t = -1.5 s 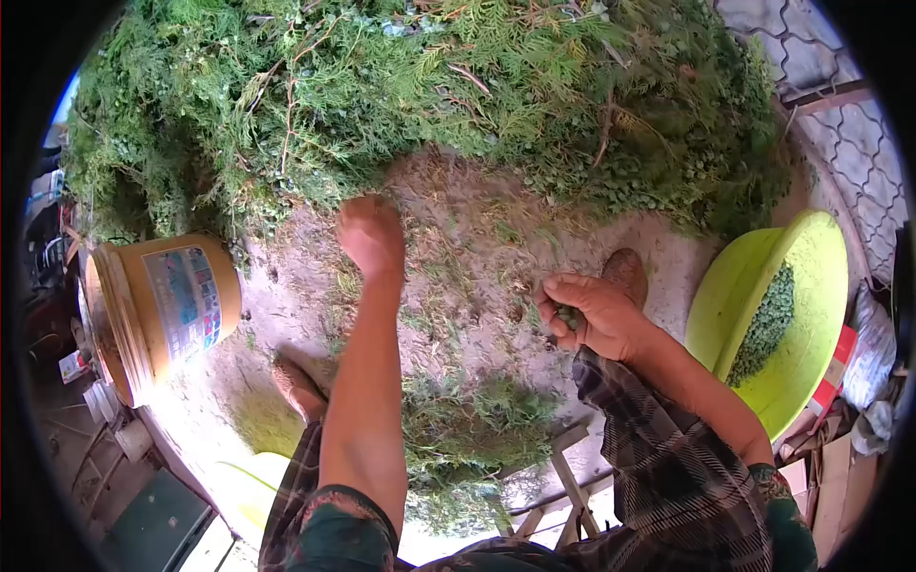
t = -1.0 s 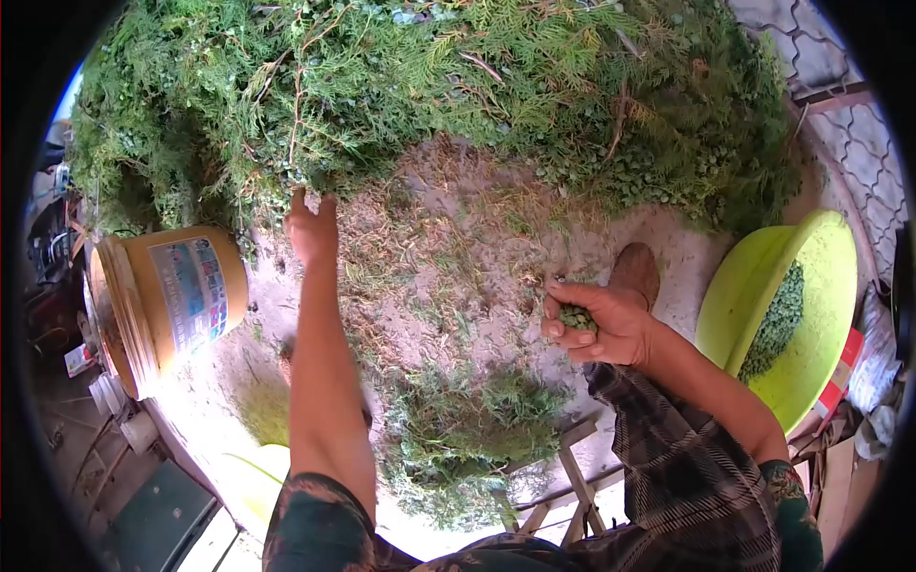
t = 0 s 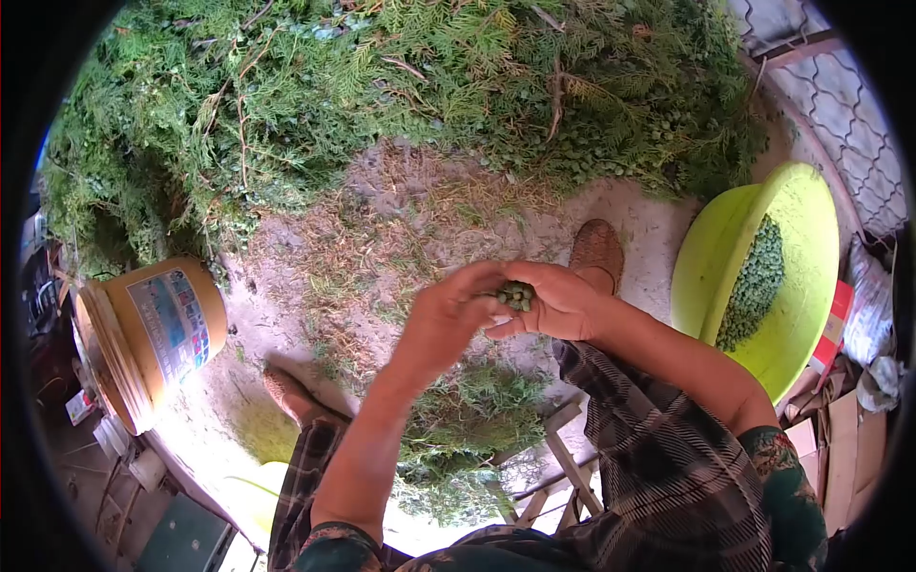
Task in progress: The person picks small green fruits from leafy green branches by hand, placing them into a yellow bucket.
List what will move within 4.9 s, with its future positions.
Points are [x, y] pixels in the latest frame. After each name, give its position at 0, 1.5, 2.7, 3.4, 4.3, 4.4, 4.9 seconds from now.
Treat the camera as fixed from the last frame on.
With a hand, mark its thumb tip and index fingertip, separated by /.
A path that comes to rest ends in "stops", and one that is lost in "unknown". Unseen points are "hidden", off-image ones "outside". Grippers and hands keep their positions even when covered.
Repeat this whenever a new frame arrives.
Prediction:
leafy green sprig: hidden [349, 218] [356, 246] [412, 300] [444, 372] [417, 423] [379, 366]
left hand: [494, 304]/[499, 265] [331, 227]/[330, 226] [316, 236]/[330, 242] [384, 322]/[401, 324] [454, 350]/[448, 372] [428, 365]/[414, 395] [307, 298]/[346, 321]
right hand: [502, 265]/[486, 278] [520, 264]/[510, 283] [484, 240]/[475, 221] [467, 257]/[444, 251] [494, 327]/[476, 334] [490, 241]/[483, 234] [476, 307]/[471, 332]

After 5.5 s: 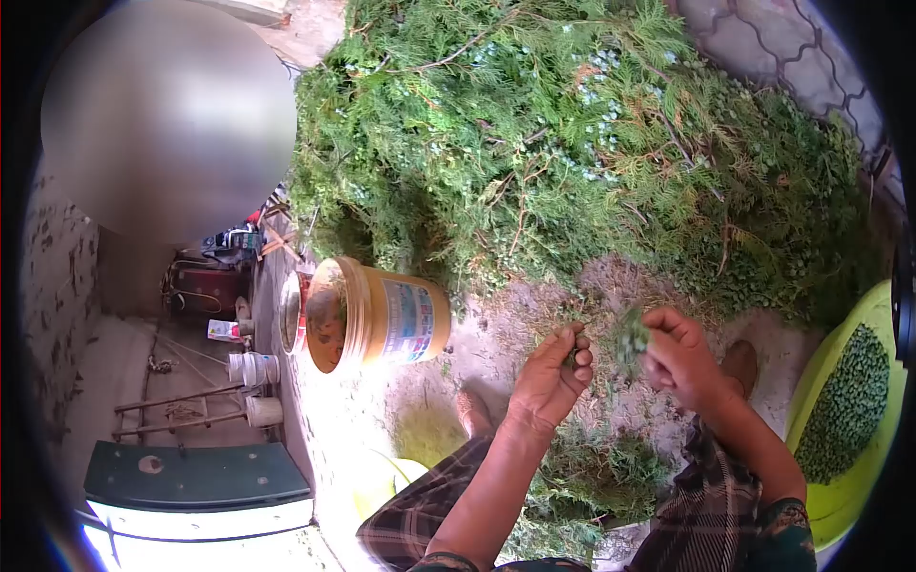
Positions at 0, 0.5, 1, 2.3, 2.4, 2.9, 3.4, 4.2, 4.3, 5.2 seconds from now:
handful of small green fruits: hidden hidden hidden hidden [713, 353] hidden hidden [676, 333] stops
leafy green sprig: [625, 343] [649, 319] [659, 318] hidden hidden hidden hidden hidden hidden hidden
green sprig cluster with fruits: hidden hidden hidden [621, 318] [631, 318] [642, 321] [640, 337] [637, 342] stops
left hand: [564, 330]/[578, 326] [544, 318]/[579, 289] [569, 358]/[577, 307] [619, 323]/[622, 328] [621, 317]/[628, 318] [634, 324]/[640, 318] [643, 324]/[644, 327] [630, 335]/[642, 339] [629, 337]/[641, 340] [631, 328]/[636, 330]
right hand: [643, 342]/[637, 342] [659, 323]/[655, 327] [664, 328]/[657, 331] [669, 362]/[660, 361] [708, 316]/[692, 337] [650, 343]/[650, 341] [650, 343]/[652, 334] [659, 336]/[645, 330] stops

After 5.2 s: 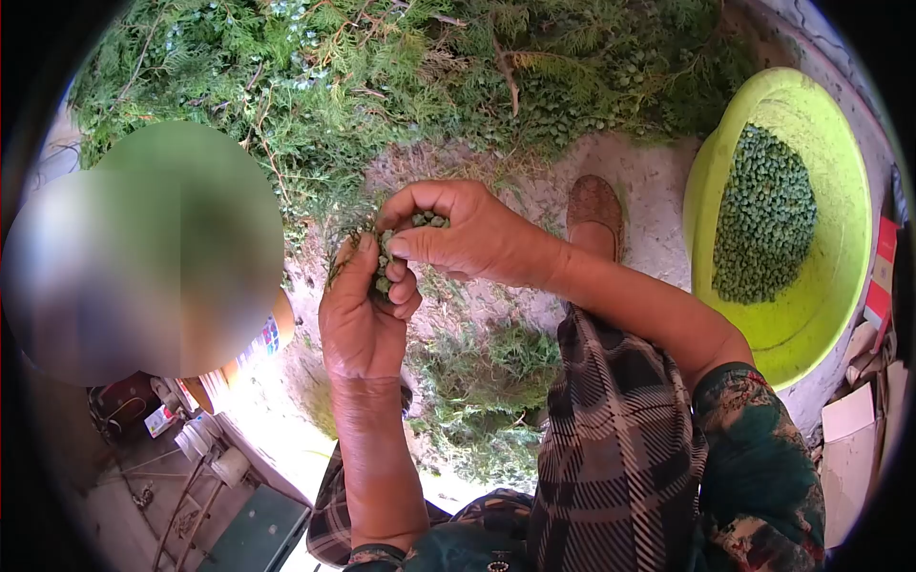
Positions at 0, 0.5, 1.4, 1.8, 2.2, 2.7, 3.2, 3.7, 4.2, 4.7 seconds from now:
handful of small green fruits: [428, 220] [450, 209] hidden hidden [428, 218] [423, 216] hidden hidden hidden hidden
green sprig cluster with fruits: [375, 257] [369, 254] [370, 216] [372, 222] [360, 249] [373, 227] [376, 237] [386, 230] [396, 231] [395, 233]
left hand: [362, 241]/[373, 239] [343, 235]/[360, 225] [384, 234]/[398, 243] [351, 239]/[383, 247] [353, 228]/[368, 236] [375, 229]/[391, 239] [344, 228]/[376, 216] [371, 236]/[385, 228] [394, 237]/[399, 249] [390, 229]/[400, 238]
right hand: [391, 240]/[386, 230] [404, 220]/[402, 236] [399, 235]/[404, 228] [413, 181]/[412, 193] [389, 238]/[403, 250] [389, 230]/[397, 243] [410, 240]/[421, 257] [401, 248]/[405, 261] [419, 266]/[427, 275] [422, 249]/[421, 264]

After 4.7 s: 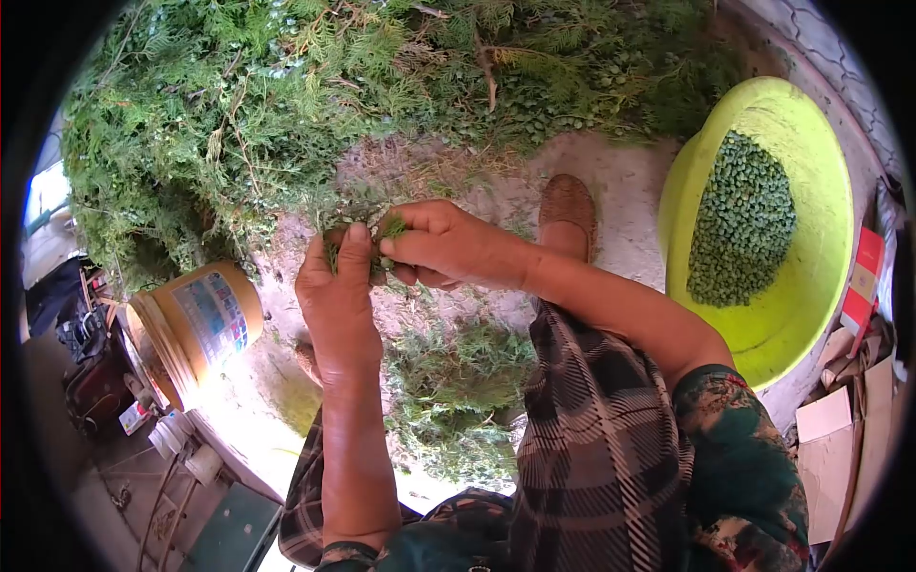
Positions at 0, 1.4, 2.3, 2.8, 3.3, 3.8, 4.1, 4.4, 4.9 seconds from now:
green sprig cluster with fruits: [361, 229] [430, 270] [452, 278] hidden hidden hidden hidden hidden hidden
left hand: [356, 224]/[366, 234] [440, 279]/[446, 279] [437, 277]/[446, 272] [388, 269]/[391, 261] [490, 206]/[496, 199] [529, 175]/[529, 168] [462, 209]/[459, 202] [329, 205]/[321, 201] [361, 212]/[357, 218]
right hand: [388, 246]/[387, 261] [432, 275]/[420, 251] [453, 266]/[460, 262] [521, 226]/[518, 228] [803, 192]/[803, 181] [561, 229]/[562, 248] [519, 188]/[506, 213] [491, 204]/[487, 230] [441, 195]/[436, 214]

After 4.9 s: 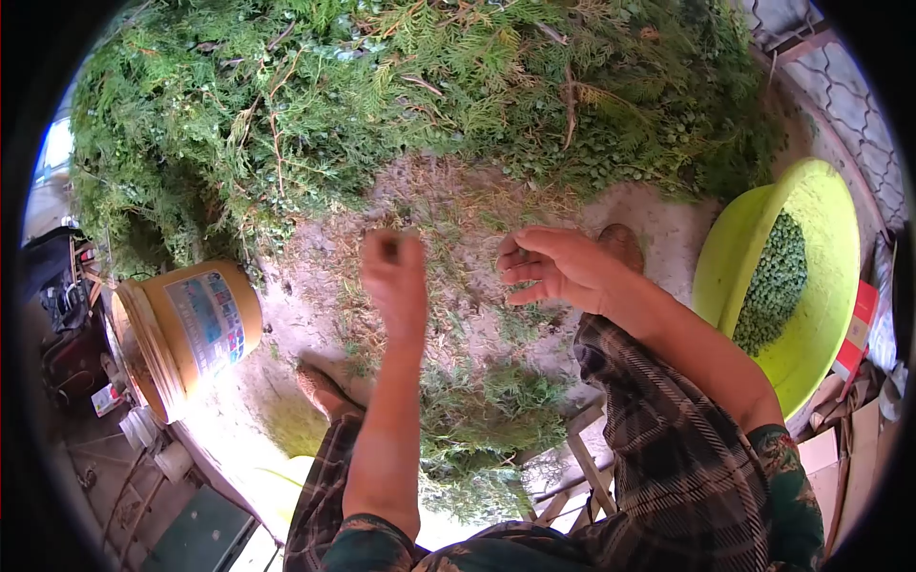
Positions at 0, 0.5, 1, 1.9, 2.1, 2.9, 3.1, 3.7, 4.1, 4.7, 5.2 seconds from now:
handful of small green fruits: hidden [536, 275] [541, 273] [540, 276] [532, 284] [545, 280] [544, 284] [545, 283] [580, 258] [595, 255] [591, 255]
left hand: [418, 236]/[411, 242] [358, 240]/[354, 231] [355, 253]/[353, 254] [355, 247]/[358, 240] [407, 276]/[414, 263] [477, 419]/[475, 393] [442, 362]/[443, 354] [521, 266]/[522, 250] [541, 329]/[540, 284] [516, 183]/[500, 169] [488, 199]/[479, 194]
right hand: [519, 233]/[508, 252] [520, 251]/[518, 269] [527, 249]/[521, 267] [524, 253]/[519, 273] [515, 261]/[506, 279] [528, 247]/[527, 277] [527, 249]/[526, 272] [544, 247]/[535, 268] [573, 229]/[569, 248] [594, 224]/[587, 245] [588, 226]/[581, 244]

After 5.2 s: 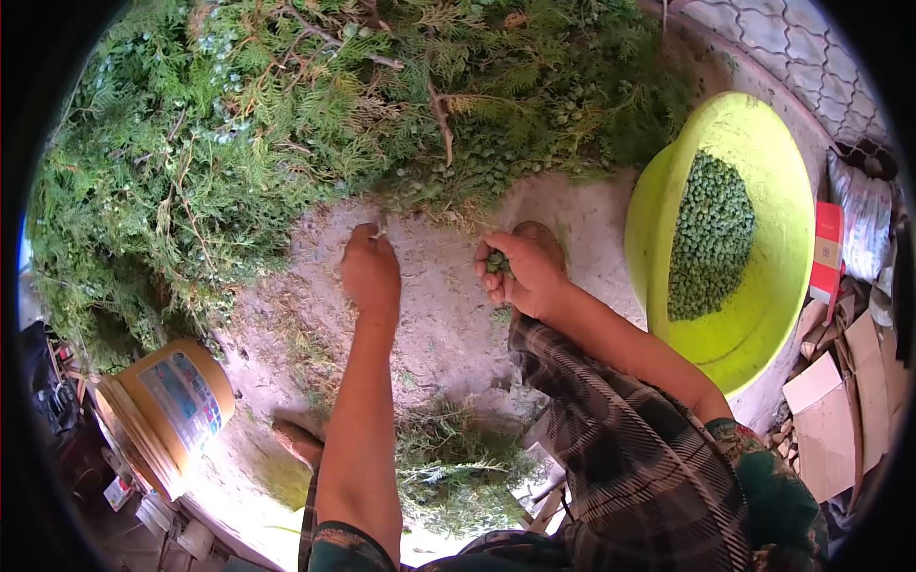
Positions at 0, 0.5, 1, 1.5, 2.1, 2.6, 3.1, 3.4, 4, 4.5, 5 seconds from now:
small fruit-bearing twig: hidden [448, 198] [401, 256] [345, 381] outside outside outside outside outside outside [299, 524]
left hand: [388, 233]/[380, 231] [433, 242]/[430, 235] [405, 312]/[403, 306] [360, 408]/[354, 389] outside outside outside outside outside outside [293, 559]/[280, 516]
right hand: [487, 235]/[484, 255] [486, 228]/[480, 245] [429, 253]/[408, 244] [402, 396]/[395, 380] [717, 479]/[725, 433] outside outside outside outside outside outside

